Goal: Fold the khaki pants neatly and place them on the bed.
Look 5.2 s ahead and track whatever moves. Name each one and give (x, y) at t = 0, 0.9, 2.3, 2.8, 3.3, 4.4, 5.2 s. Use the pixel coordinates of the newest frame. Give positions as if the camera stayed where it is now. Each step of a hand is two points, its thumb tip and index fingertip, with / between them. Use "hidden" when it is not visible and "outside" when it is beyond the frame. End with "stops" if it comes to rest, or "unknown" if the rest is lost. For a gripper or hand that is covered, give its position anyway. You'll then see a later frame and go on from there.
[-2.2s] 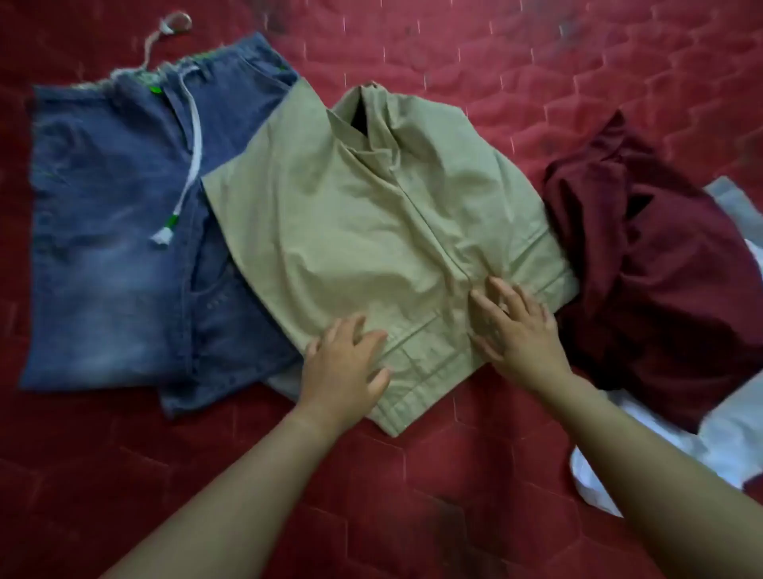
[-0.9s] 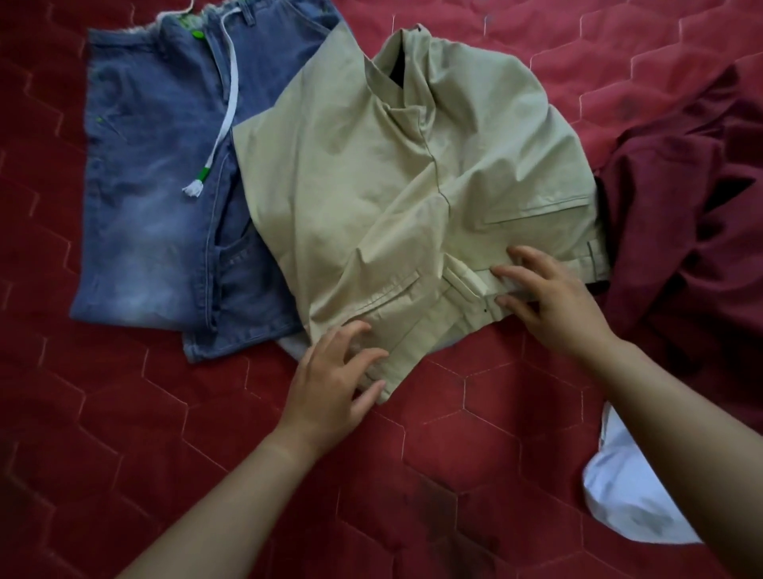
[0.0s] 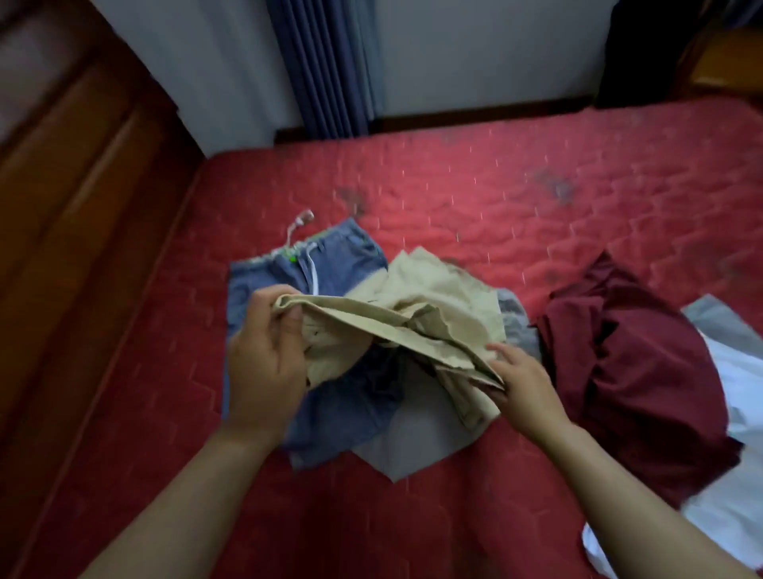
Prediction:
khaki pants: (405, 325) hidden hidden hidden (383, 464) (416, 438) (413, 441)

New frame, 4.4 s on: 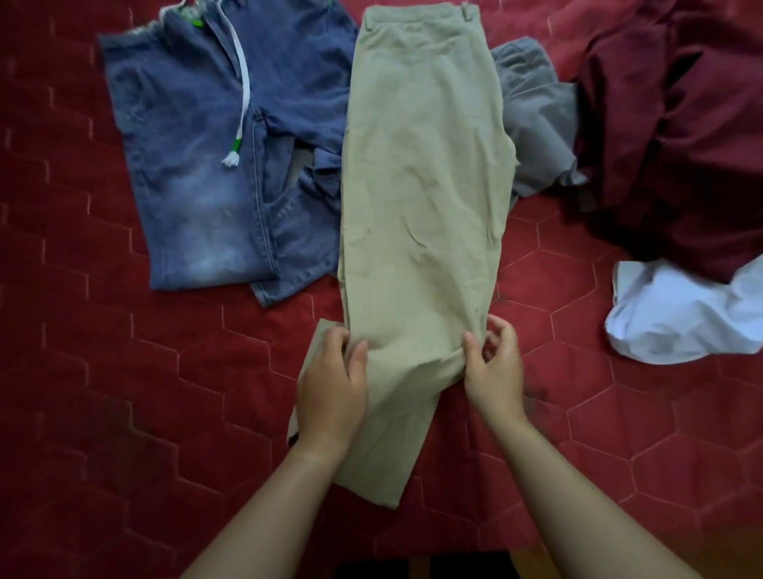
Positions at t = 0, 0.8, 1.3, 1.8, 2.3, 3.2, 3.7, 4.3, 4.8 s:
khaki pants: (420, 233) (413, 243) (411, 305) (407, 348) (405, 440) (404, 446) (409, 447) (399, 439) (427, 470)
left hand: (362, 339)/(351, 346) (369, 372)/(333, 331) (362, 437)/(323, 400) (322, 429)/(321, 417) (313, 486)/(298, 462) (329, 515)/(320, 492) (334, 523)/(334, 503) (374, 494)/(362, 466) (418, 517)/(402, 480)
right hand: (466, 331)/(479, 315) (456, 354)/(490, 326) (456, 440)/(474, 400) (454, 446)/(475, 401) (474, 491)/(501, 441) (426, 522)/(429, 499) (472, 513)/(482, 501) (438, 502)/(445, 487) (518, 529)/(519, 525)

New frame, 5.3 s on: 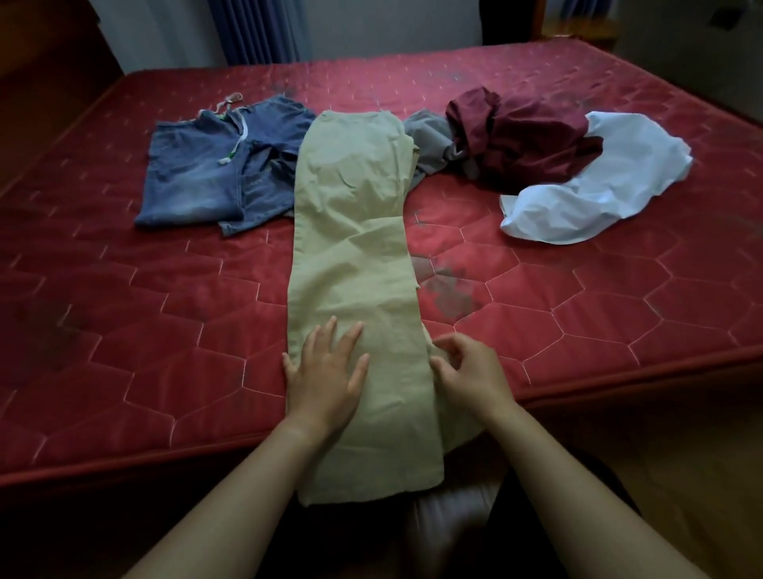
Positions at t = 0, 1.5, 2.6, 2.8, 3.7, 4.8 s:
khaki pants: (355, 269) (354, 266) (335, 183) (319, 77) (353, 147) (347, 216)
left hand: (365, 353)/(358, 320) (303, 323)/(289, 316) (296, 248)/(285, 227) (283, 139)/(271, 101) (322, 179)/(303, 167) (305, 254)/(291, 253)
right hand: (431, 361)/(430, 346) (408, 310)/(430, 294) (397, 238)/(394, 207) (406, 127)/(404, 102) (378, 172)/(399, 154) (381, 244)/(403, 232)

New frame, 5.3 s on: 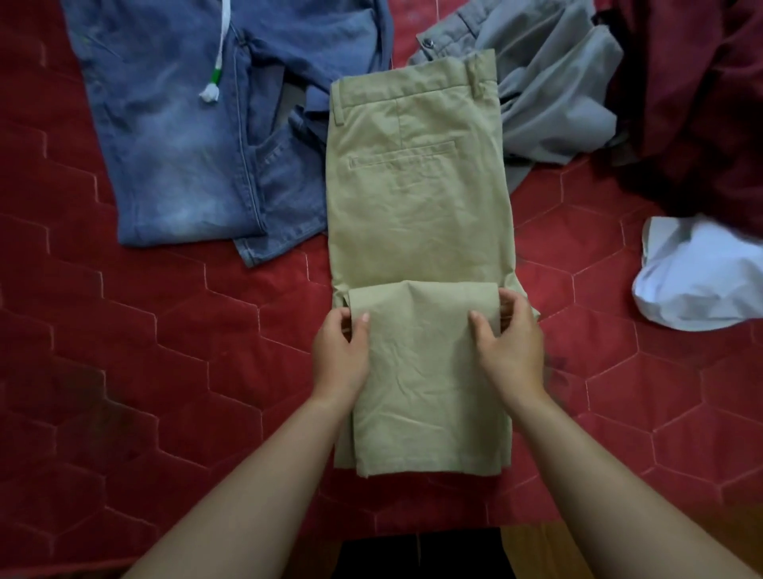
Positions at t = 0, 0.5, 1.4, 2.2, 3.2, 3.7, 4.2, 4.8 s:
khaki pants: (422, 275) (420, 243) (418, 255) (424, 239) (423, 243) (415, 249) (426, 240) (430, 299)
left hand: (363, 311)/(362, 316) (341, 121)/(340, 121) (373, 244)/(365, 237) (360, 208)/(342, 199) (392, 139)/(383, 87) (400, 125)/(381, 78) (392, 115)/(381, 98) (413, 375)/(427, 352)
right hand: (474, 309)/(496, 288) (477, 113)/(496, 88) (463, 215)/(498, 177) (472, 201)/(491, 196) (448, 134)/(504, 77) (450, 224)/(474, 167) (493, 152)/(538, 89) (490, 338)/(480, 327)

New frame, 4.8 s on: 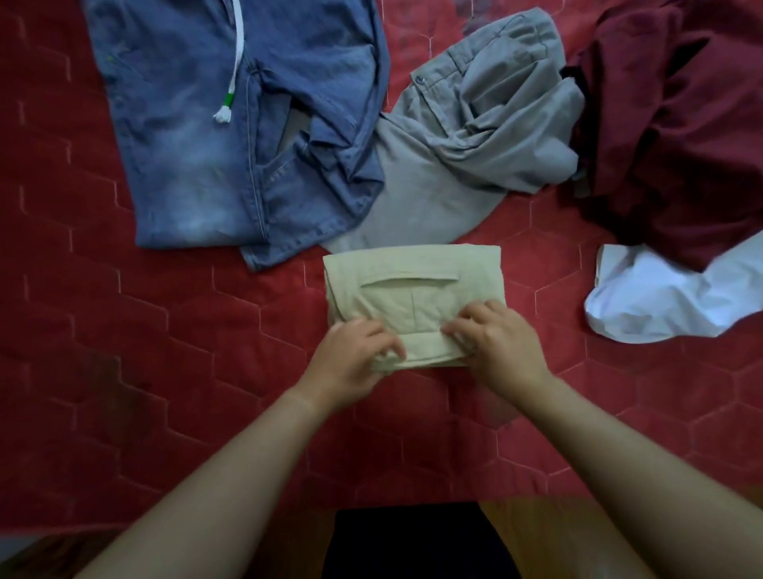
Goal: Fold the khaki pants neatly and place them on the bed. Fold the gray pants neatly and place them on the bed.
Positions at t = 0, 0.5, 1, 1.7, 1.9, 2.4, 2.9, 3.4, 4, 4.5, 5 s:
khaki pants: (414, 304) (413, 302) (410, 303) (403, 356) (403, 355) (401, 338) stops
gray pants: (465, 137) (465, 137) (465, 137) (465, 137) (465, 137) (465, 137) (465, 183) (461, 214) (463, 226) (506, 124) (512, 129)
left hand: (391, 372)/(404, 354) (402, 283)/(389, 265) (389, 279)/(339, 254) (393, 311)/(379, 281) (394, 313)/(387, 296) (417, 173)/(411, 159) (417, 166)/(408, 177) (426, 143)/(410, 140) (413, 161)/(403, 161) (441, 24)/(437, 30) (433, 121)/(430, 105)
right hand: (457, 344)/(449, 335) (428, 275)/(434, 238) (441, 275)/(465, 239) (420, 324)/(432, 293) (420, 321)/(431, 294) (464, 150)/(481, 119) (471, 174)/(473, 178) (485, 149)/(484, 132) (503, 144)/(513, 146) (660, 13)/(660, 18) (619, 144)/(628, 124)

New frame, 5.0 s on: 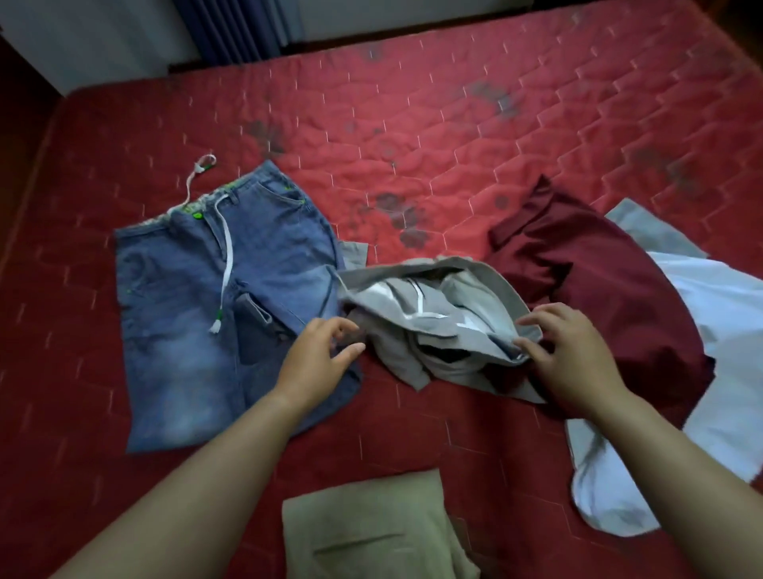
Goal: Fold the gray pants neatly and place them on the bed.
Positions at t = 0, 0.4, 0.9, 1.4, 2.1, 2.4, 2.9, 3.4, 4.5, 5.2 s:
gray pants: (439, 325) (429, 320) (423, 318) (345, 259) hidden hidden hidden hidden hidden hidden
left hand: (361, 345)/(358, 332) (353, 286)/(350, 276) (367, 265)/(359, 278) (173, 142)/(28, 131) unknown
right hand: (516, 346)/(518, 330) (487, 323)/(502, 300) (487, 317)/(513, 289) (587, 155)/(596, 182) unknown

